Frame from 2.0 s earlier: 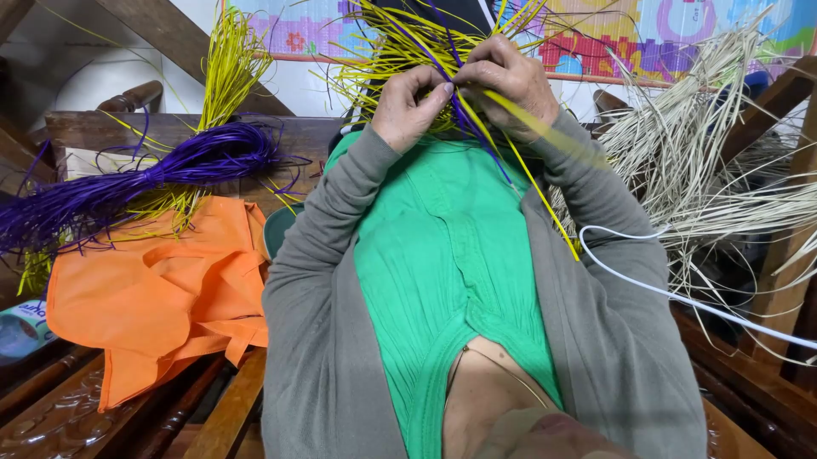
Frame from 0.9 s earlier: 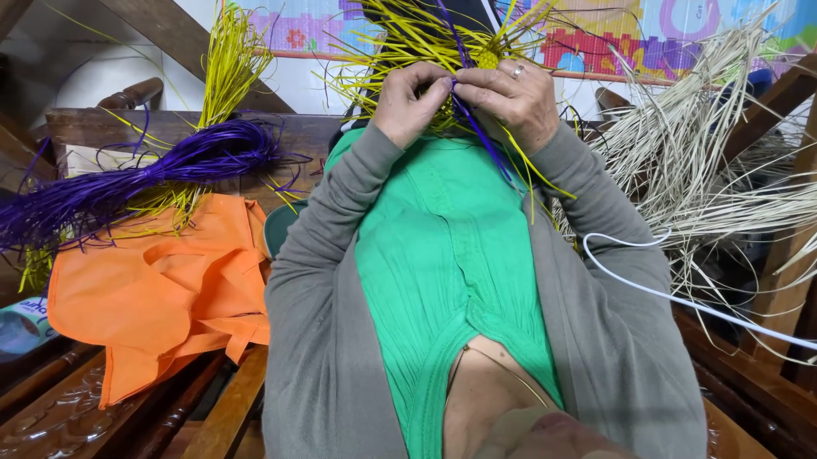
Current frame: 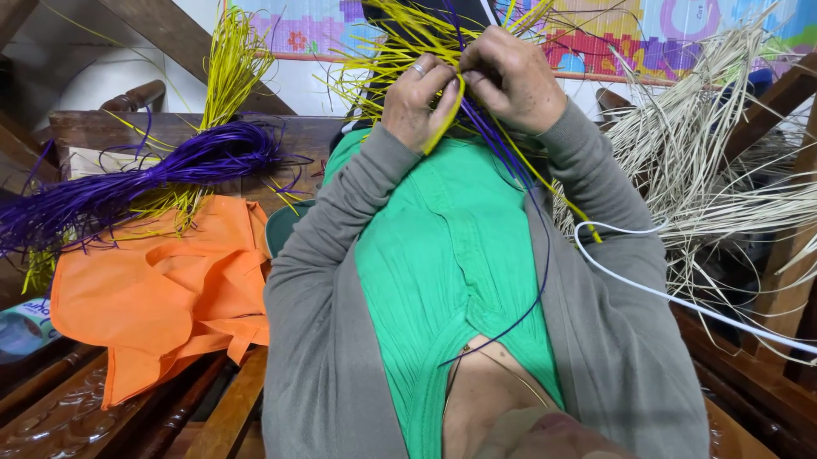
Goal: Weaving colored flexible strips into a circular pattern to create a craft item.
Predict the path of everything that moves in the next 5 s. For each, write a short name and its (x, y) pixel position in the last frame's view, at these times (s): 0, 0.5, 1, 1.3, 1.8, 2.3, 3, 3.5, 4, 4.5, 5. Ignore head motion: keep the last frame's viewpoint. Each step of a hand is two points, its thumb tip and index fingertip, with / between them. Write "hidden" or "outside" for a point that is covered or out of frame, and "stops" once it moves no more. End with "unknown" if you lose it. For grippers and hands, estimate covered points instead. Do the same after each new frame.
yellow and purple woven craft piece: (460, 64) (463, 68) (469, 67) (466, 71) (471, 67) (479, 75) (461, 77) (464, 69) (450, 73) (442, 74) (448, 71)
left hand: (456, 81)/(457, 80) (463, 91)/(457, 95) (452, 67)/(433, 96) (439, 73)/(428, 72) (441, 84)/(435, 92) (458, 113)/(448, 96) (441, 104)/(430, 104) (421, 88)/(417, 72) (431, 90)/(427, 82) (391, 112)/(383, 106) (381, 104)/(367, 112)
right hand: (474, 73)/(466, 66) (470, 74)/(464, 73) (453, 131)/(478, 114) (496, 93)/(475, 67) (482, 85)/(480, 80) (466, 101)/(467, 98) (464, 96)/(464, 89) (478, 79)/(477, 66) (456, 74)/(457, 66) (463, 65)/(462, 57) (468, 63)/(465, 56)

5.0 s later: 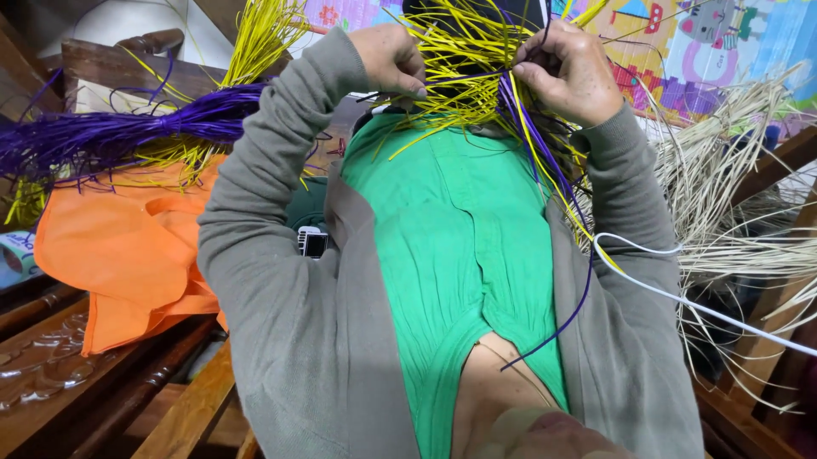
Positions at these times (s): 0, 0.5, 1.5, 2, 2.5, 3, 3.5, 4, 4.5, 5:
yellow and purple woven craft piece: (498, 71) (511, 70) (514, 63) (521, 68) (521, 69) (524, 71) (514, 60) (518, 61) (522, 55) (524, 69)
left hand: (422, 93)/(407, 99) (511, 72)/(494, 78) (508, 65)/(503, 70) (513, 66)/(514, 66) (504, 62)/(479, 75) (514, 69)/(496, 77) (506, 67)/(512, 59) (509, 61)/(485, 68) (509, 61)/(483, 68) (503, 67)/(491, 74)
right hand: (520, 67)/(519, 59) (517, 69)/(518, 63) (525, 61)/(525, 59) (538, 67)/(555, 63) (570, 135)/(577, 131) (564, 104)/(575, 91) (519, 70)/(504, 80) (525, 60)/(525, 60) (496, 84)/(484, 82) (598, 68)/(588, 63)

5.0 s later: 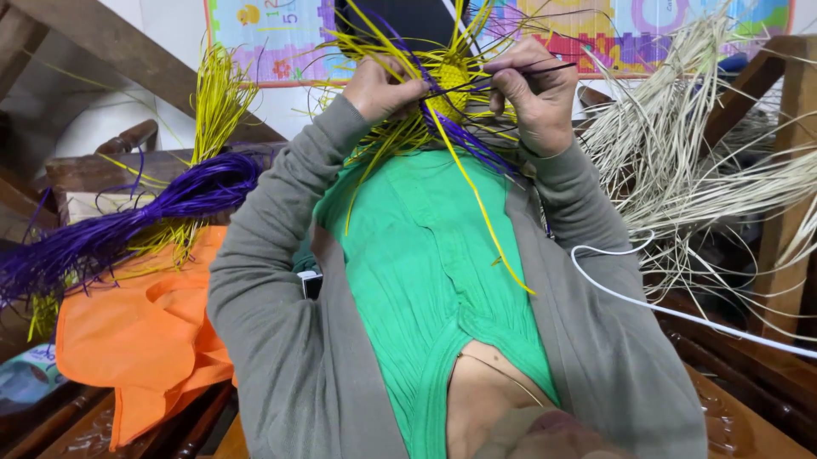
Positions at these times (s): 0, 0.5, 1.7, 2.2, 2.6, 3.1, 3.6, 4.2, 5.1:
left hand: (428, 85)/(419, 94) (427, 84)/(415, 98) (433, 88)/(436, 89) (425, 89)/(410, 96) (431, 87)/(423, 99) (430, 87)/(409, 103) (424, 89)/(396, 111) (430, 91)/(424, 94) (435, 93)/(427, 106)
right hand: (498, 70)/(490, 66) (512, 82)/(497, 81) (422, 110)/(428, 105) (413, 118)/(405, 107) (449, 103)/(451, 100) (481, 106)/(484, 102) (569, 111)/(569, 124) (444, 98)/(449, 95) (439, 104)/(452, 81)

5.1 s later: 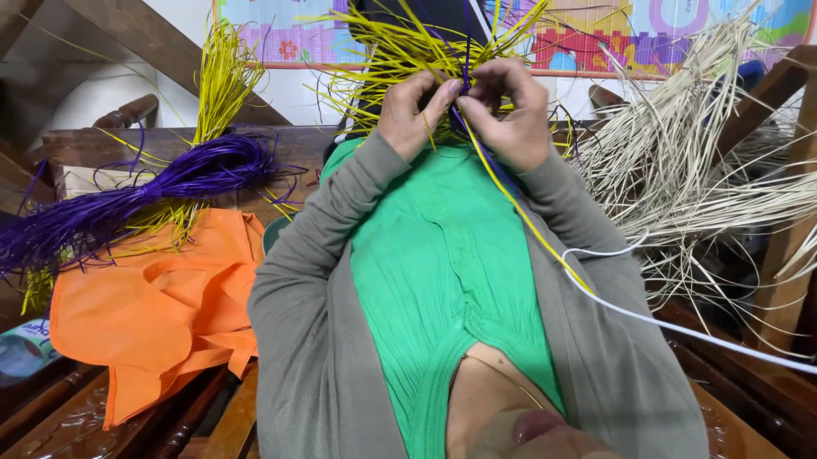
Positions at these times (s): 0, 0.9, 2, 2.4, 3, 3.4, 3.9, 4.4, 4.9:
left hand: (457, 86)/(447, 99) (447, 75)/(455, 100) (451, 91)/(447, 96) (445, 90)/(444, 94) (447, 96)/(444, 98) stops
right hand: (461, 98)/(477, 75) (466, 95)/(464, 94) (473, 96)/(472, 91) (464, 110)/(471, 100) (456, 123)/(460, 118) (466, 63)/(464, 66) (575, 61)/(531, 59) (457, 97)/(460, 89) (458, 104)/(462, 102)

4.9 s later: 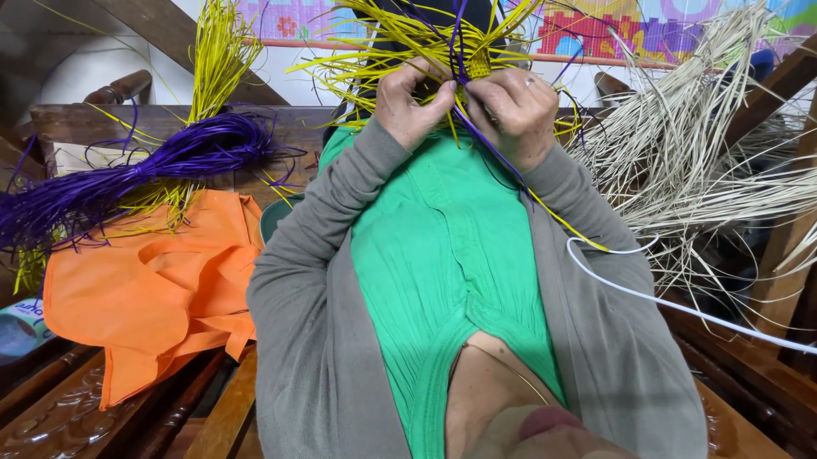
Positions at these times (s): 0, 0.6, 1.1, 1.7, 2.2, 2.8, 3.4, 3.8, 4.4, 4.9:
left hand: (451, 82)/(447, 84) (455, 84)/(444, 89) (449, 89)/(453, 80) (443, 83)/(448, 79) (449, 81)/(445, 87) (441, 87)/(440, 92) (447, 92)/(442, 100) (445, 91)/(442, 98) (439, 93)/(445, 85) (441, 87)/(443, 86)
right hand: (467, 89)/(471, 87) (459, 117)/(455, 104) (451, 72)/(445, 74) (452, 74)/(450, 72) (463, 91)/(453, 91) (457, 84)/(453, 71) (472, 85)/(449, 67) (469, 85)/(450, 65) (446, 79)/(436, 76) (459, 97)/(450, 93)

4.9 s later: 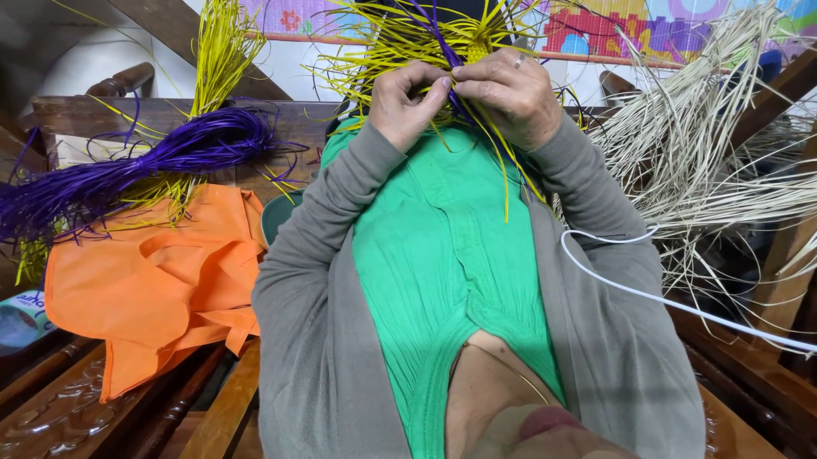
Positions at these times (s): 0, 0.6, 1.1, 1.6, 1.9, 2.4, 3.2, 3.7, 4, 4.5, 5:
yellow and purple woven craft piece: (465, 59) (466, 60) (463, 59) (461, 61) (461, 62) (464, 62) (458, 60) (466, 67) (453, 68) stops
left hand: (447, 83)/(449, 83) (444, 85)/(439, 91) (447, 72)/(427, 101) (460, 88)/(448, 84) (461, 82)/(449, 84) (454, 83)/(447, 84) (454, 80)/(451, 74) (456, 79)/(438, 85) (442, 96)/(435, 92) (427, 82)/(428, 80) (444, 84)/(453, 82)
right hand: (465, 94)/(456, 89) (447, 123)/(473, 88) (451, 122)/(454, 100) (452, 120)/(453, 105) (451, 125)/(452, 107) (464, 97)/(463, 73) (466, 85)/(462, 85) (453, 111)/(450, 111) (418, 153)/(396, 133) (456, 101)/(469, 71) (457, 101)/(497, 46)

